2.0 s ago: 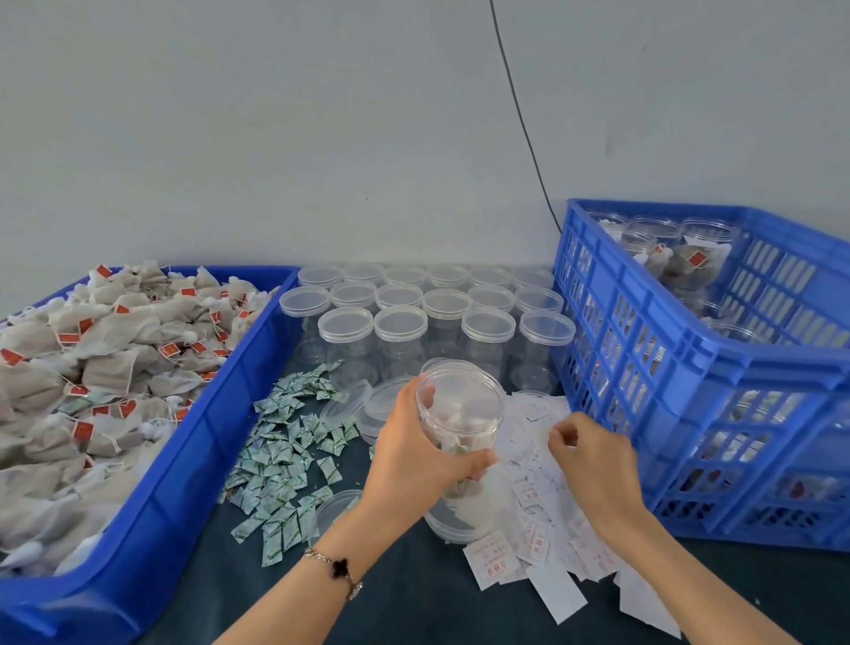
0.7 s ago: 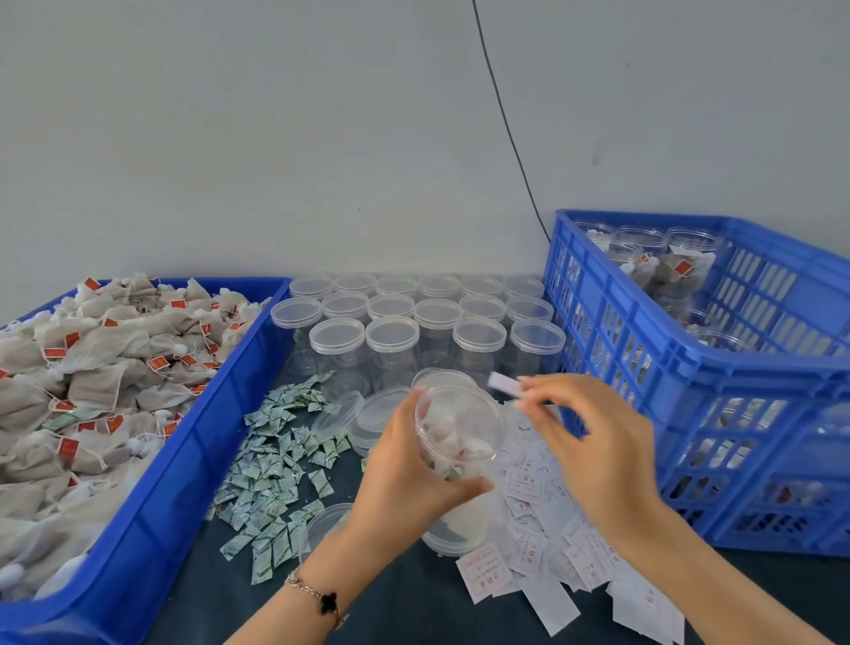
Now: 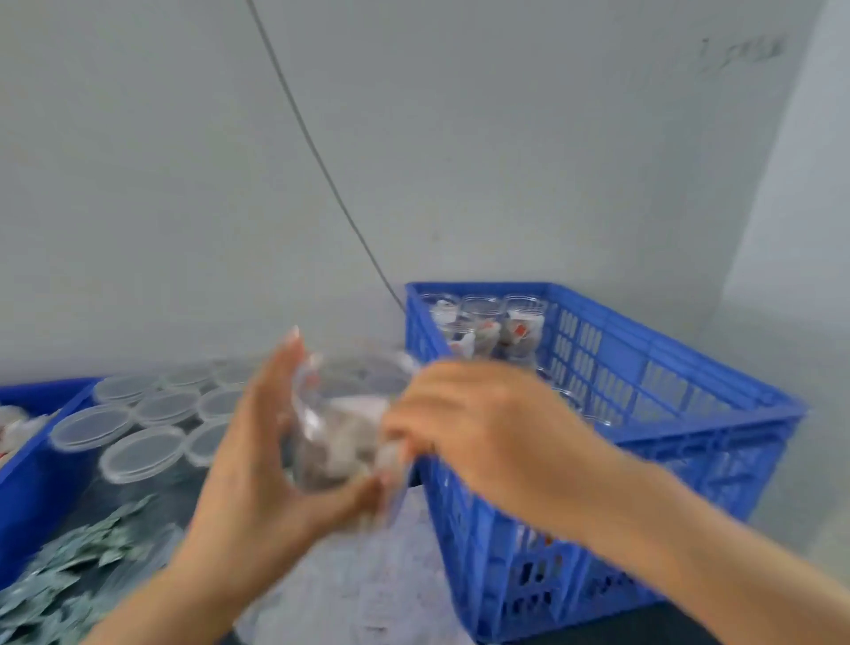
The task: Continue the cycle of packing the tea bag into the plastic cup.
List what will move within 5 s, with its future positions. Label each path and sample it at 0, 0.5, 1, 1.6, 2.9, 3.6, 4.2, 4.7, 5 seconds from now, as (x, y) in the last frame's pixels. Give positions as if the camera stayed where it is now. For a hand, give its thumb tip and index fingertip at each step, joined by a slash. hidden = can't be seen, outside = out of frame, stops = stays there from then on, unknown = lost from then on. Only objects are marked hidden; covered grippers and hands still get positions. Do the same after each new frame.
clear plastic cup: (352, 436) (528, 317) (500, 349) (490, 348) stops
clear plastic cup: (150, 495) hidden hidden hidden (145, 489) (85, 515) (149, 634) (154, 627) outside
translucent round lid: (142, 453) hidden hidden hidden (133, 447) (61, 477) (139, 582) (159, 592) outside
left hand: (408, 517)/(338, 337) (518, 298)/(502, 279) (483, 321)/(479, 329) (398, 334)/(400, 328) (179, 460)/(97, 426) (140, 522)/(35, 425) outside/(169, 547) outside/(158, 565) outside/(163, 585)
right hand: (409, 433)/(397, 438) (515, 282)/(511, 286) (512, 338)/(507, 337) (479, 275)/(470, 257) (147, 444)/(143, 438) (30, 494)/(92, 472) outside/(128, 545) outside/(147, 530) outside/(81, 614)

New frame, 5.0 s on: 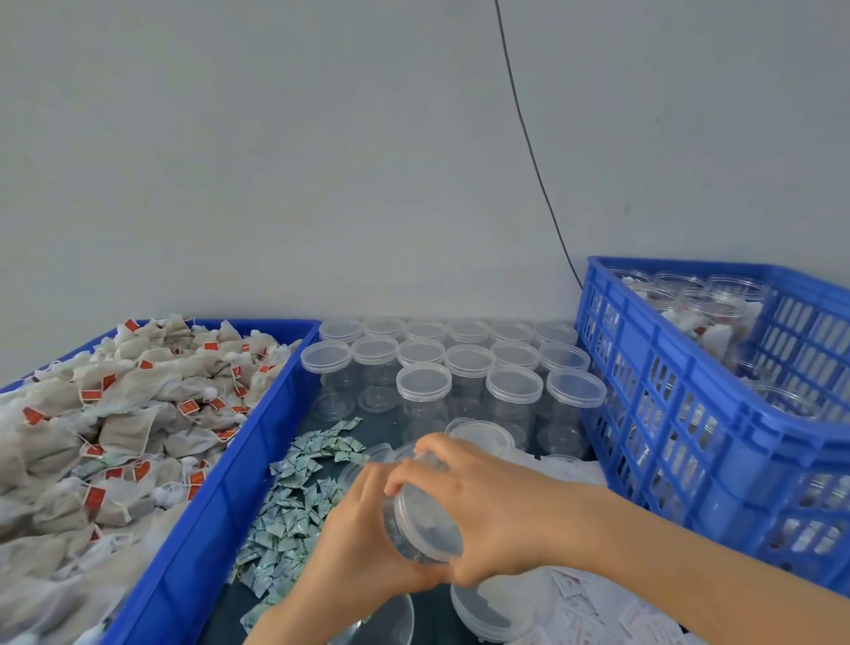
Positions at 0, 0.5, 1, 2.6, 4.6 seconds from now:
clear plastic cup: (414, 529) (323, 444) (270, 497) (283, 505) (224, 410)
translucent round lid: (429, 521) (457, 489) (386, 476) hidden hidden
tea bag with red tag: hidden hidden hidden (213, 437) (229, 451)
left hand: (457, 578)/(422, 481) (357, 483)/(313, 401) (309, 525)/(254, 458) (326, 510)/(263, 480) (251, 415)/(214, 372)
right hand: (452, 559)/(385, 483) (446, 525)/(444, 464) (362, 448)/(358, 397) (205, 408)/(183, 384) (156, 343)/(161, 341)

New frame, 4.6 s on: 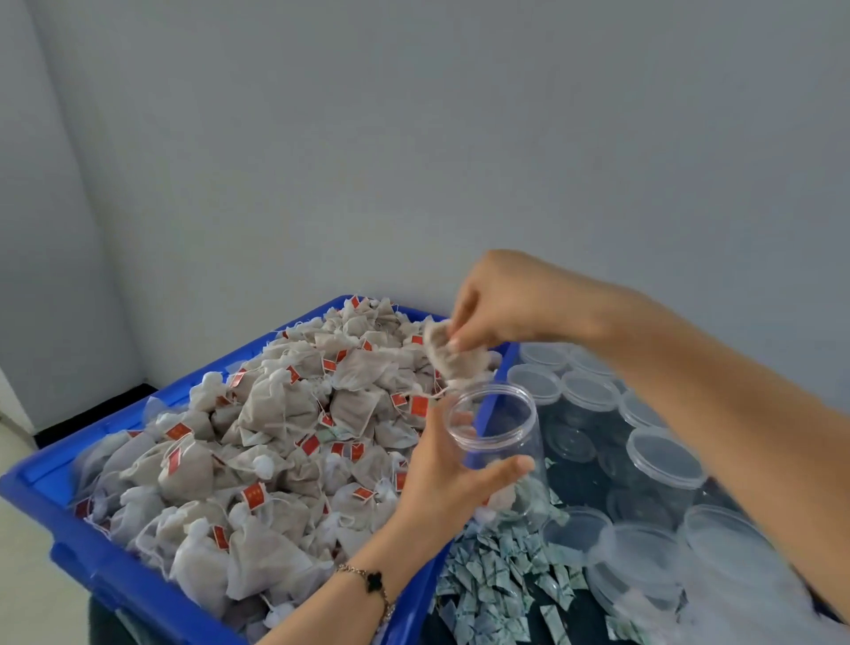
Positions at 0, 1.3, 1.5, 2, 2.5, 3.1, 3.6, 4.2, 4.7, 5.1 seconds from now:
clear plastic cup: (494, 446) (408, 394) (404, 402) (387, 391) (387, 396) (385, 399) (495, 406) (552, 530) (526, 554) (521, 550)
tea bag with red tag: (456, 355) (408, 396) (403, 402) hidden hidden hidden hidden hidden hidden hidden
tea bag with red tag: hidden (449, 361) (440, 312) (388, 395) (387, 402) (384, 403) hidden hidden hidden hidden
tea bag with red tag: hidden hidden hidden hidden hidden (461, 392) (554, 343) (549, 520) (522, 538) (518, 537)
left hand: (539, 471)/(478, 394) (442, 418)/(382, 348) (436, 423)/(372, 358) (422, 415)/(356, 352) (424, 419)/(351, 356) (427, 421)/(348, 361) (551, 429)/(471, 336) (605, 569)/(516, 462) (573, 579)/(501, 493) (572, 580)/(497, 493)
right hand: (449, 356)/(447, 352) (449, 341)/(448, 349) (438, 298)/(437, 297) (416, 412)/(418, 417) (404, 352)/(405, 346) (479, 370)/(463, 364) (572, 310)/(566, 288) (585, 563)/(556, 550) (558, 598)/(540, 579) (562, 457)/(565, 465)

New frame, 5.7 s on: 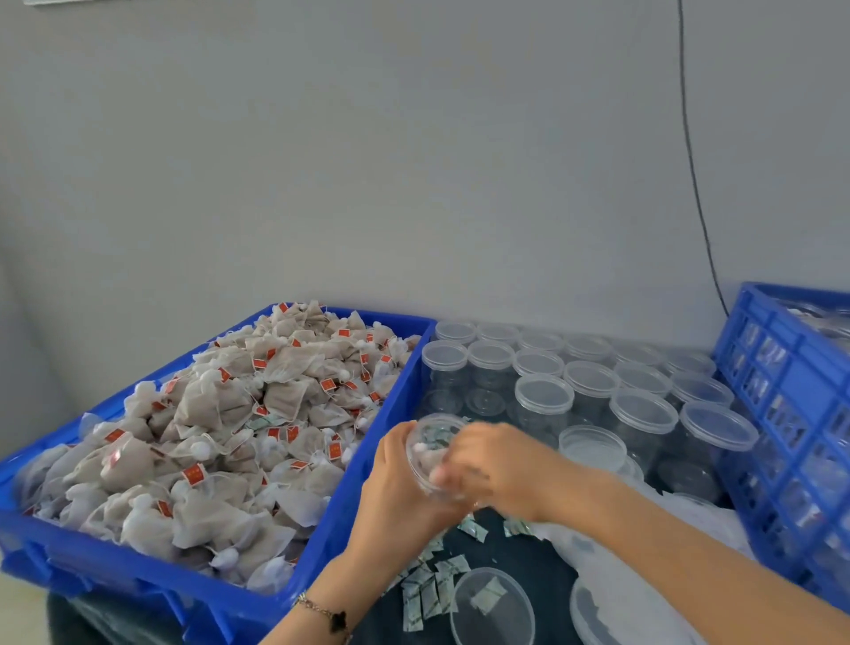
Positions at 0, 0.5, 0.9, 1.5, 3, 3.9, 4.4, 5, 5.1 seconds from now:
clear plastic cup: (436, 459) (616, 467) (670, 505) (555, 562) (486, 488) (488, 486) (685, 441) outside outside
white paper slip: hidden hidden hidden hidden (704, 607) (492, 496) (678, 464) outside outside
tea bag with red tag: (430, 460) (606, 467) (655, 506) (557, 551) (486, 486) (481, 478) (670, 416) hidden hidden
small green sachet: (437, 435) hidden hidden hidden hidden hidden (725, 472) outside outside
left hand: (476, 496)/(421, 417) (659, 524)/(591, 422) (707, 574)/(647, 458) (611, 617)/(536, 515) (523, 518)/(457, 457) (527, 510)/(466, 457) (718, 498)/(600, 396) outside outside
right hand: (423, 472)/(449, 487) (721, 586)/(710, 587) outside outside (700, 590)/(725, 614) (523, 464)/(513, 443) (751, 465)/(734, 439) outside outside

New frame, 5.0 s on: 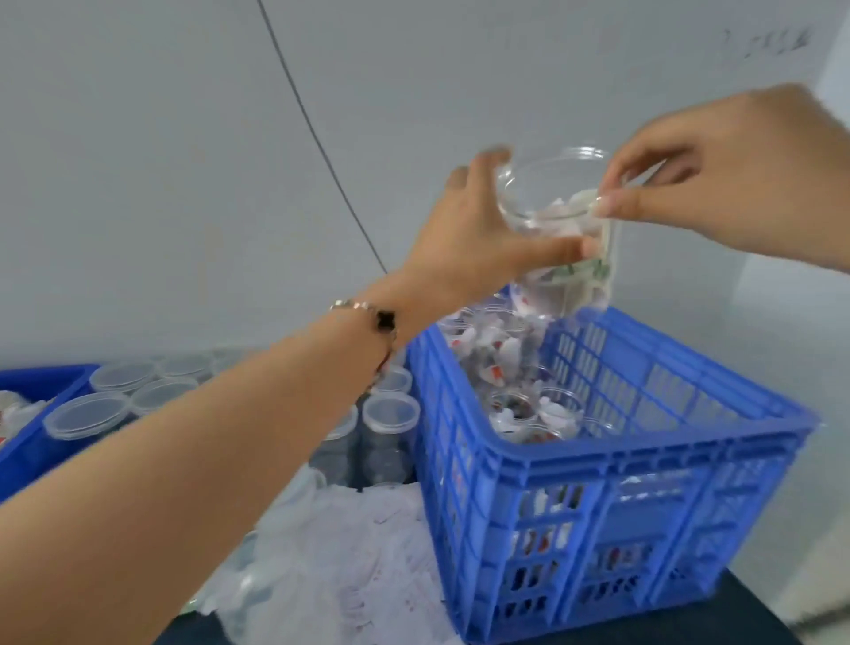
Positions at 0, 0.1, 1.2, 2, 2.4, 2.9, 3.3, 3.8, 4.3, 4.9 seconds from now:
clear plastic cup: (560, 237) (601, 238) (549, 346) (541, 344) stops
clear plastic cup: (227, 466) (227, 466) (227, 466) (227, 466) (227, 466) (226, 463) (178, 437) (100, 538) (76, 545) (57, 565)
translucent round lid: (222, 429) (222, 429) (222, 429) (222, 429) (222, 429) (217, 428) (166, 404) (59, 511) (31, 521) (45, 539)
white paper slip: (571, 213) (601, 229) (546, 338) (536, 338) stops
small green sachet: (574, 270) (611, 269) hidden hidden hidden hidden hidden hidden hidden hidden
left hand: (589, 252)/(517, 162) (622, 250)/(577, 186) (530, 341)/(547, 312) (274, 322)/(283, 313) (161, 439)/(158, 439) (228, 472)/(198, 430) (189, 471)/(153, 399) (109, 576)/(94, 468) (66, 589)/(73, 467) (65, 628)/(89, 495)
right hand: (577, 209)/(590, 196) (621, 217)/(636, 212) (565, 332)/(564, 312) (514, 241)/(498, 237) (278, 310)/(267, 311) (234, 436)/(235, 407) (111, 434)/(217, 358) (12, 573)/(102, 470) outside/(51, 445) (1, 593)/(69, 477)

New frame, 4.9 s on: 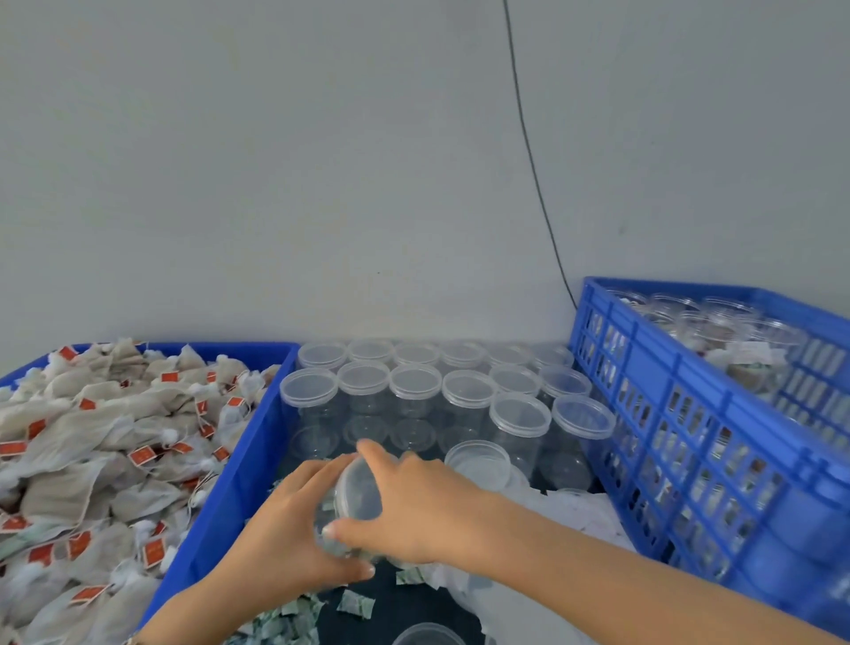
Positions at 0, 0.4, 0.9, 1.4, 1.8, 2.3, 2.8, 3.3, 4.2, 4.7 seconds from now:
clear plastic cup: (345, 519) (360, 565) (362, 573) (357, 554) (321, 467) (315, 463) (311, 471) (328, 509) (313, 493) hidden
translucent round lid: (359, 495) (366, 515) (377, 495) (366, 486) (426, 467) (379, 490) hidden hidden hidden hidden
left hand: (371, 578)/(371, 460) (382, 578)/(370, 482) (378, 557)/(376, 488) (385, 559)/(369, 471) (354, 495)/(295, 428) (351, 479)/(281, 432) (335, 473)/(296, 423) (362, 508)/(311, 462) (340, 507)/(257, 466) unknown
right hand: (328, 536)/(348, 441) (411, 536)/(327, 497) (408, 537)/(333, 504) (384, 535)/(334, 463) (403, 504)/(418, 437) (365, 422)/(358, 394) (297, 539)/(308, 408) (383, 458)/(342, 411) (188, 504)/(183, 490) (173, 545)/(156, 530)

